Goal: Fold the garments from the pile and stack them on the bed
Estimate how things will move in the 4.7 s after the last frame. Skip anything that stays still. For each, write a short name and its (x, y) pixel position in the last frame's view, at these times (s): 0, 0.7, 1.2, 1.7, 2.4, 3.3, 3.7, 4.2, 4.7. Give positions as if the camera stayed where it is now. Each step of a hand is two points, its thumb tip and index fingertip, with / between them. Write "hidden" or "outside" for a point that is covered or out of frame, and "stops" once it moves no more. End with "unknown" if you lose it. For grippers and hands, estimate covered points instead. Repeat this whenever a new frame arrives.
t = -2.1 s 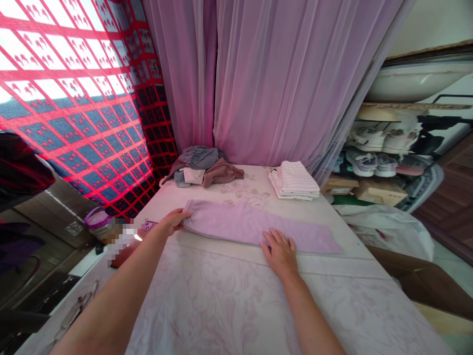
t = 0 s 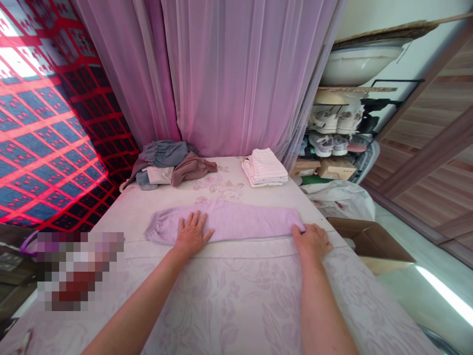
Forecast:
left hand: (211, 229)/(204, 215) (202, 236)/(195, 221) (186, 209)/(186, 206) (186, 208)/(186, 204) (189, 231)/(189, 218) (159, 223)/(151, 209) (190, 224)/(186, 212) stops
right hand: (296, 225)/(302, 224) (297, 225)/(304, 221) (236, 231)/(229, 227) (206, 254)/(200, 244) (206, 253)/(200, 243) (206, 253)/(200, 243) (205, 254)/(200, 243) (206, 253)/(201, 242) (220, 249)/(213, 240)

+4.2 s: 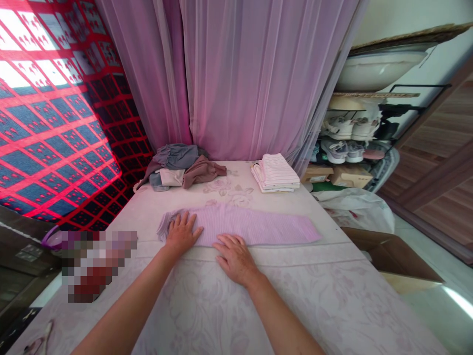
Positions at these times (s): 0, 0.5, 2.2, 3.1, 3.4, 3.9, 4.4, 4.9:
left hand: (201, 228)/(194, 216) (201, 228)/(194, 216) (201, 227)/(194, 215) (219, 231)/(220, 218) (248, 255)/(250, 235) (231, 245)/(228, 228) (200, 240)/(197, 226) (167, 221)/(162, 213)
right hand: (217, 257)/(212, 245) (231, 253)/(224, 245) (305, 216)/(308, 224) (293, 227)/(296, 216) (281, 233)/(283, 222) (315, 235)/(316, 228) (311, 235)/(313, 229) (310, 235)/(312, 230)

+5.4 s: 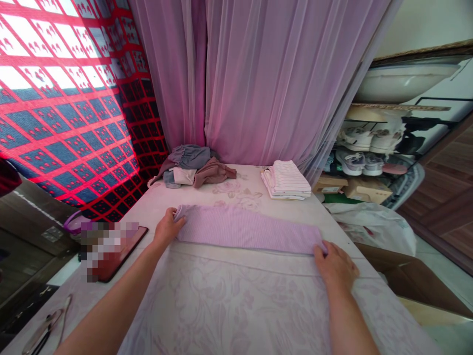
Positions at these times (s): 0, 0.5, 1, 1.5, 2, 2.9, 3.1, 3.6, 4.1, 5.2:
lilac ribbed pants: (248, 229) (246, 229) (241, 229) (242, 230) (243, 230) (240, 229) (240, 229) (239, 229) (239, 229) (233, 229)
left hand: (182, 216)/(177, 211) (187, 215)/(186, 205) (229, 222)/(227, 212) (240, 223)/(237, 211) (240, 226)/(242, 214) (260, 243)/(260, 225) stops
right hand: (319, 245)/(322, 240) (316, 245)/(320, 237) (314, 246)/(316, 240) (314, 244)/(320, 242) (321, 247)/(321, 242) (322, 243)/(326, 236) (319, 240)/(320, 231) (271, 243)/(270, 229) (272, 239)/(272, 227) (314, 229)/(314, 230)

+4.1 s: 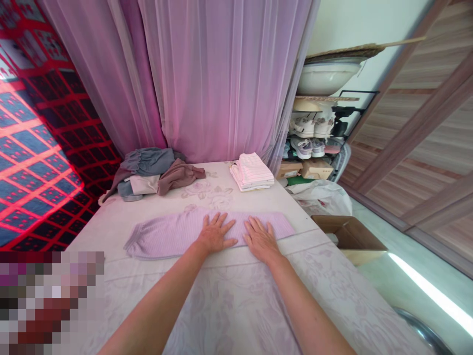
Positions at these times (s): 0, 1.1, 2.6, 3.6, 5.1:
right hand: (245, 233)/(244, 221) (280, 214)/(280, 215) (254, 221)/(256, 210) (244, 227)/(244, 217) (274, 264)/(275, 253)

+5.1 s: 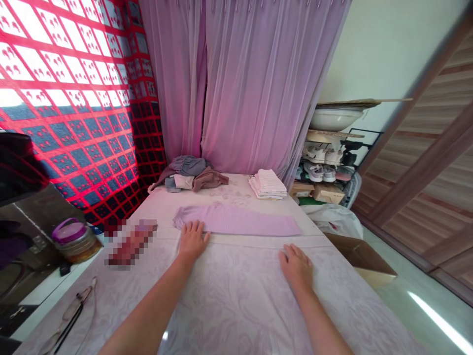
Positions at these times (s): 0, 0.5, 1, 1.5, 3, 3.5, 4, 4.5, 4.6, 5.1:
right hand: (283, 252)/(285, 246) (284, 255)/(285, 248) (283, 256)/(285, 250) (284, 255)/(285, 249) (293, 243)/(290, 245) (293, 243)/(290, 245) (293, 243)/(290, 244) (298, 231)/(302, 235) (297, 230)/(301, 236) (292, 230)/(297, 236)

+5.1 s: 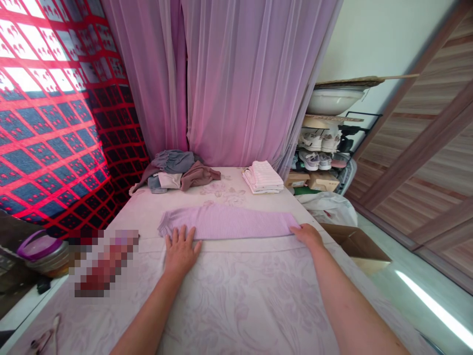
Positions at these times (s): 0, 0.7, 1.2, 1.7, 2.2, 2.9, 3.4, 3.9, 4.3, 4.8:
lilac ribbed pants: (228, 222) (225, 222) (209, 220) (208, 221) (211, 221) (221, 219) (225, 219) (231, 220) stops
left hand: (199, 242)/(192, 228) (198, 242)/(192, 228) (203, 223)/(205, 225) (217, 227)/(209, 214) (217, 219)/(217, 211) (269, 203)/(272, 195) (277, 210)/(282, 199) (251, 221)/(252, 215) (255, 229)/(253, 218) (261, 229)/(256, 216)
right hand: (290, 227)/(295, 233) (285, 216)/(296, 209) (216, 228)/(214, 225) (249, 231)/(246, 226) (245, 234)/(249, 225) (261, 237)/(260, 237) (268, 232)/(276, 227) (289, 217)/(288, 219) (290, 223)/(294, 221) (289, 220)/(291, 214)

